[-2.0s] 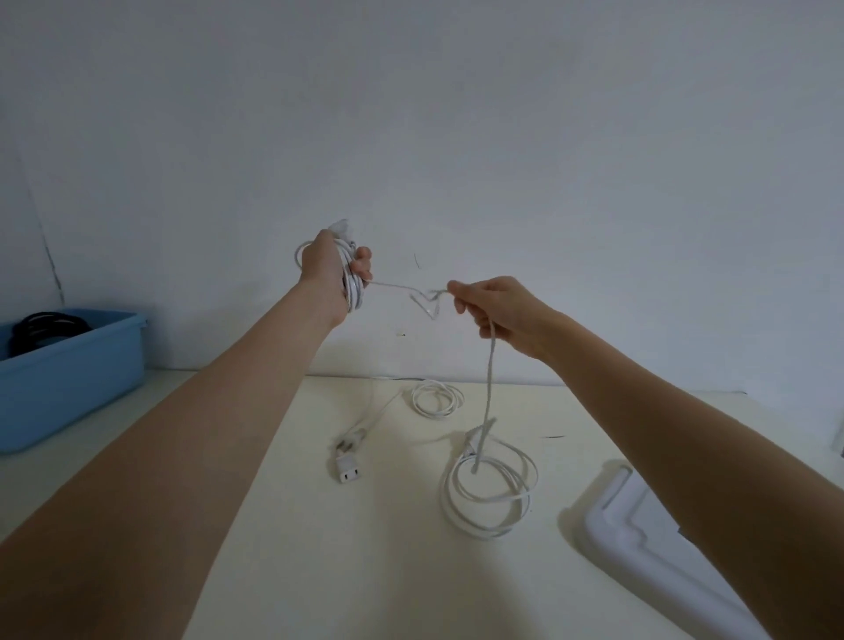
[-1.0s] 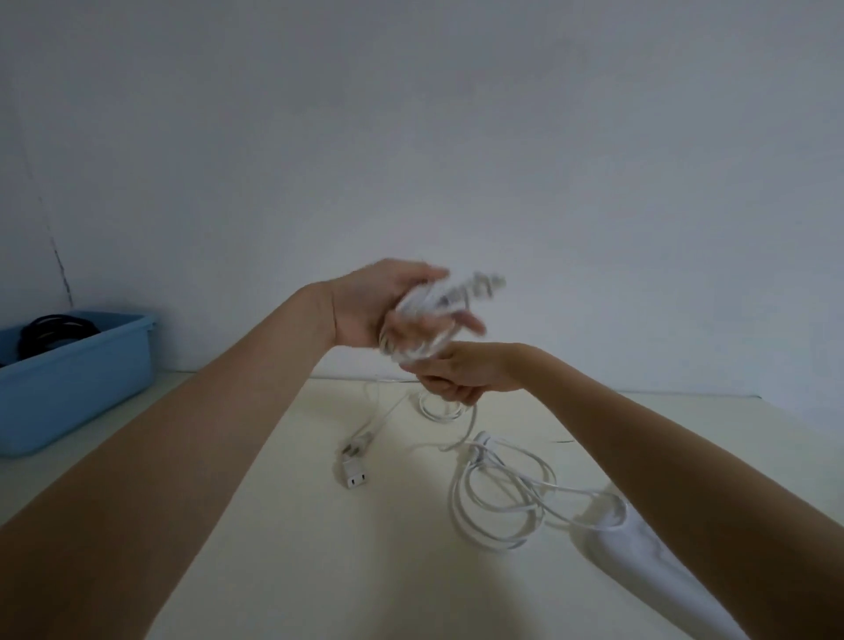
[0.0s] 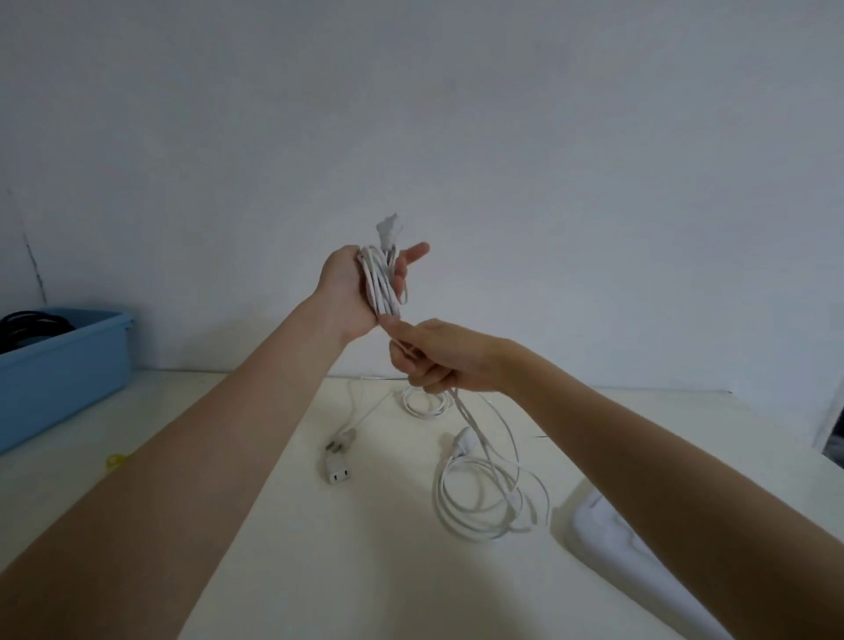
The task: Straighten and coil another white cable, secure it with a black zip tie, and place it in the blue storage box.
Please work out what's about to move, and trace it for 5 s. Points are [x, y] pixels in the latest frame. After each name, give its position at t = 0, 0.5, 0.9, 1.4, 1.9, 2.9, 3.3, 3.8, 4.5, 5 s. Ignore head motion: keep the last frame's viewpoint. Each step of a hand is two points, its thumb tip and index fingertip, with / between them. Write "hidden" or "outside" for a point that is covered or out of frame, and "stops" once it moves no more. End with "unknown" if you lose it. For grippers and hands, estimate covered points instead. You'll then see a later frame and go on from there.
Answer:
long white extension cable: [378, 280] [384, 372] [364, 318] [409, 293] [366, 382] [382, 251] [380, 381] [381, 329] [390, 354] [378, 316]
left hand: [381, 258]/[419, 254] [422, 341]/[424, 407] [349, 284]/[383, 294] [429, 249]/[468, 291] [412, 304]/[399, 367] [362, 211]/[412, 218] [426, 349]/[424, 411] [367, 286]/[404, 312] [436, 324]/[432, 395] [360, 277]/[396, 288]
right hand: [378, 318]/[414, 360] [441, 314]/[481, 322] [427, 311]/[423, 333] [395, 356]/[434, 388] [478, 289]/[493, 306] [399, 346]/[401, 381] [460, 332]/[507, 318] [418, 291]/[446, 309] [456, 326]/[505, 326] [441, 280]/[480, 302]

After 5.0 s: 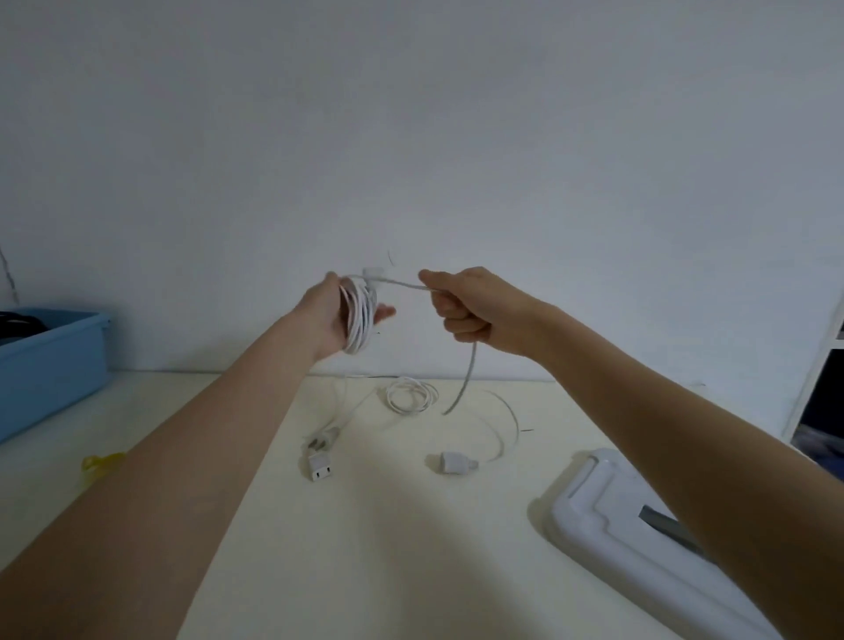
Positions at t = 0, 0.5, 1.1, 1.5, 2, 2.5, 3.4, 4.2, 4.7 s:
long white extension cable: [359, 313] [379, 334] [343, 305] [376, 300] [368, 323] [370, 310] [166, 306] [141, 468] outside
left hand: [341, 274]/[377, 285] [419, 298]/[433, 363] [330, 272]/[356, 276] [413, 272]/[431, 319] [360, 284]/[386, 305] [409, 289]/[419, 304] [144, 272]/[152, 289] [129, 399]/[160, 393] outside
right hand: [420, 277]/[457, 298] [412, 360]/[462, 361] [394, 285]/[438, 303] [413, 338]/[465, 338] [401, 304]/[402, 328] [369, 369]/[381, 366] [201, 306]/[210, 305] [139, 441]/[111, 409] outside

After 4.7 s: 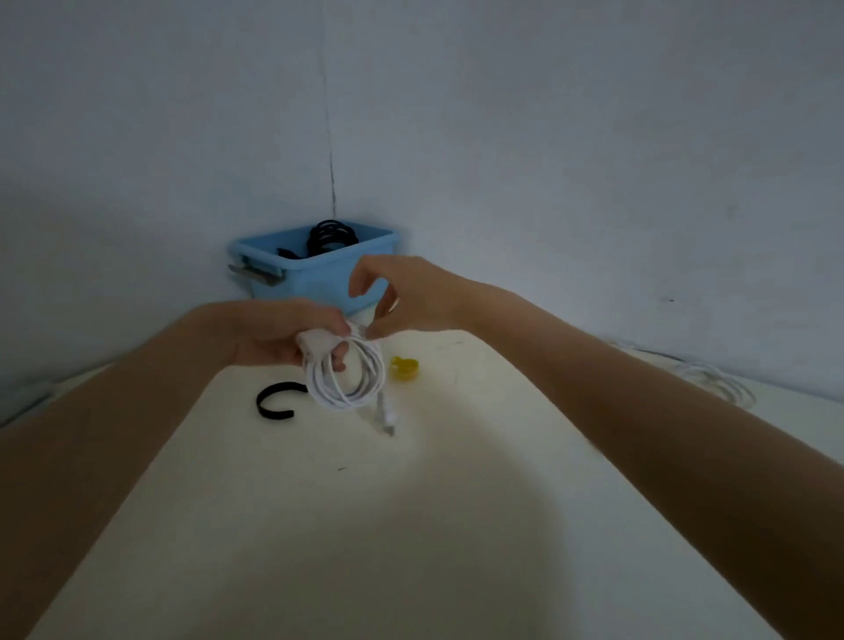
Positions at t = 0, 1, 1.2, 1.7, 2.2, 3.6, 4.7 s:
long white extension cable: [346, 371] [405, 348] [438, 363] [488, 351] [494, 347] [514, 363] [539, 350]
black cable tie strap: [269, 399] [420, 355] [466, 316] [525, 340] [532, 328] [536, 334] [561, 307]
left hand: [351, 359]/[354, 352] [407, 315]/[411, 320] [434, 322]/[437, 327] [488, 309]/[493, 316] [489, 304]/[491, 309] [511, 356]/[526, 338] [533, 318]/[541, 313]
right hand: [363, 331]/[356, 298] [445, 324]/[447, 336] [494, 302]/[494, 314] [510, 331]/[530, 333] [528, 310]/[550, 317] [527, 318]/[537, 324] [548, 296]/[563, 299]

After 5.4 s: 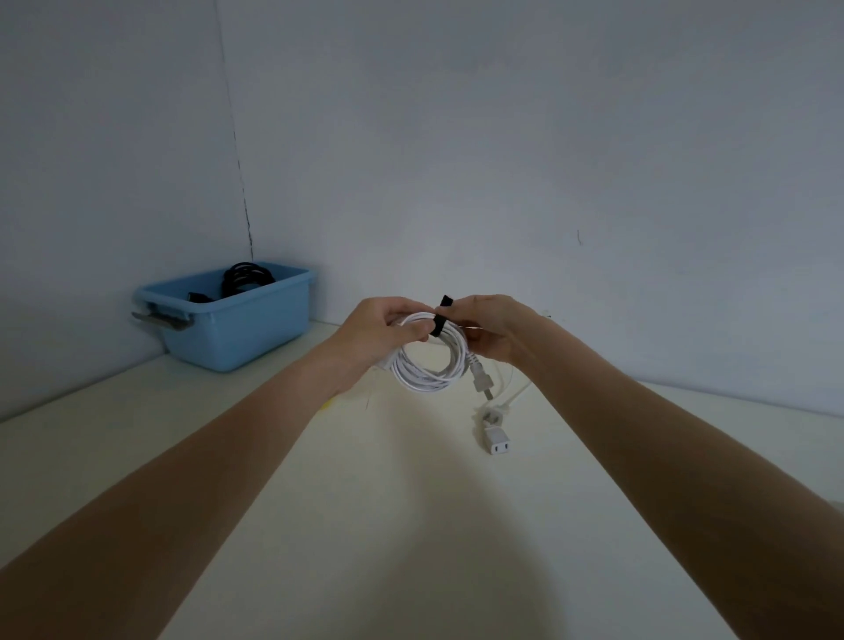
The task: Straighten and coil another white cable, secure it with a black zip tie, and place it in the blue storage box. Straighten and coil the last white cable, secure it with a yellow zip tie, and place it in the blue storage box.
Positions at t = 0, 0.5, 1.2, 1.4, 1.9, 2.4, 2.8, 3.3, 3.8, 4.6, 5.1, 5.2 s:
long white extension cable: [429, 354] [436, 343] [355, 298] [284, 270] [212, 272] [222, 288] stops
short white extension cable: [517, 393] [517, 393] [517, 393] [517, 393] [517, 393] [517, 393] [517, 393] [598, 436] [689, 472] [631, 424] [657, 444] [663, 439]
black cable tie strap: [440, 319] [454, 316] [355, 267] [290, 251] [210, 256] [207, 273] hidden hidden hidden hidden hidden hidden
left hand: [431, 326]/[438, 313] [445, 318]/[451, 303] [357, 270]/[363, 268] [276, 254]/[278, 248] [195, 264]/[188, 283] [277, 262]/[291, 267] [469, 385]/[477, 377] [551, 507]/[548, 485] [529, 417]/[527, 396] [647, 238]/[678, 266] [633, 286]/[642, 330] [630, 287]/[652, 337]
right hand: [435, 317]/[442, 315] [450, 318]/[442, 315] [356, 274]/[357, 286] [289, 248]/[287, 255] [235, 255]/[231, 260] [306, 260]/[294, 269] [495, 405]/[476, 396] [548, 462]/[531, 430] [615, 418]/[601, 425] [635, 276]/[629, 314] [621, 305]/[626, 310] [628, 296]/[635, 296]

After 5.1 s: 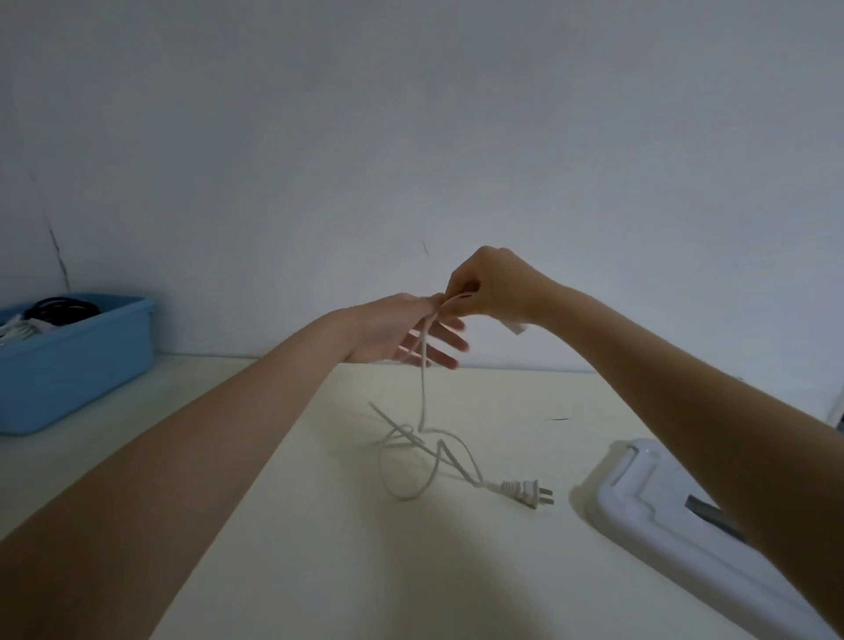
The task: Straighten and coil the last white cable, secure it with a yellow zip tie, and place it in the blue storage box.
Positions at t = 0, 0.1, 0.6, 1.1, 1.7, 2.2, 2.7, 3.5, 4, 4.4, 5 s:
short white extension cable: [422, 429] [425, 424] [449, 404] [411, 373] [412, 378] [387, 296] [387, 348] [399, 237] [399, 339] [402, 263] [391, 348]
left hand: [448, 291]/[462, 327] [444, 292]/[465, 332] [390, 216]/[420, 209] [426, 325]/[454, 337] [424, 352]/[462, 382] [376, 266]/[404, 265] [428, 306]/[455, 334] [402, 185]/[438, 194] [418, 298]/[432, 321] [393, 220]/[422, 225] [438, 319]/[461, 355]
right hand: [440, 308]/[445, 312] [445, 299]/[452, 298] [398, 339]/[395, 372] [455, 309]/[485, 293] [465, 312]/[480, 302] [404, 286]/[387, 306] [439, 325]/[469, 328] [400, 305]/[440, 350] [447, 258]/[474, 274] [399, 295]/[384, 333] [449, 313]/[499, 315]

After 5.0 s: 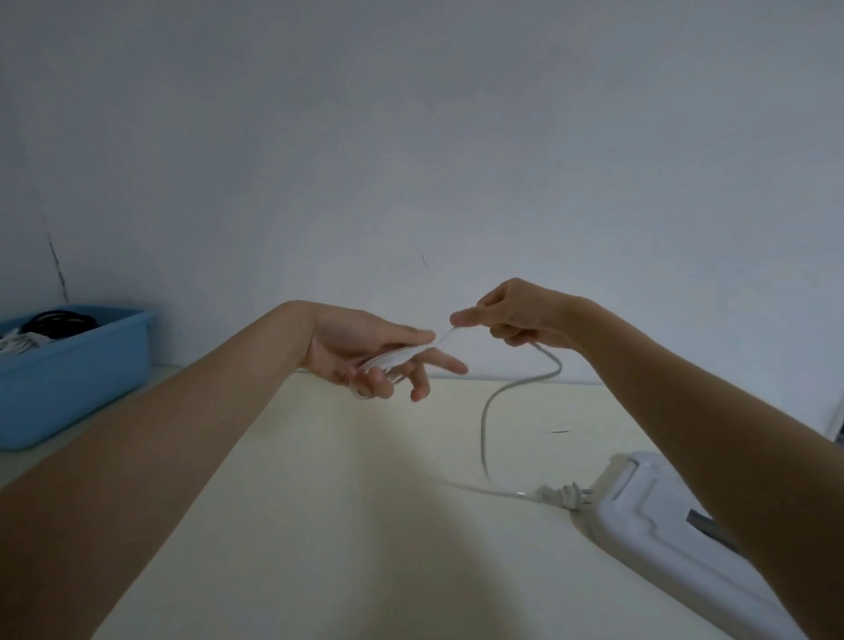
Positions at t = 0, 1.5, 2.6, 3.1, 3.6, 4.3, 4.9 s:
short white extension cable: [392, 362] [399, 274] [379, 383] [364, 335] [351, 316] [344, 355] [234, 424]
left hand: [438, 333]/[461, 369] [411, 239]/[439, 247] [422, 343]/[400, 384] [392, 292]/[379, 323] [386, 275]/[377, 310] [375, 317]/[356, 351] [150, 307]/[153, 312]
right hand: [449, 327]/[499, 329] [398, 348]/[416, 392] [401, 330]/[389, 324] [394, 367]/[396, 403] [354, 406]/[360, 427] [364, 307]/[348, 318] [225, 388]/[210, 398]

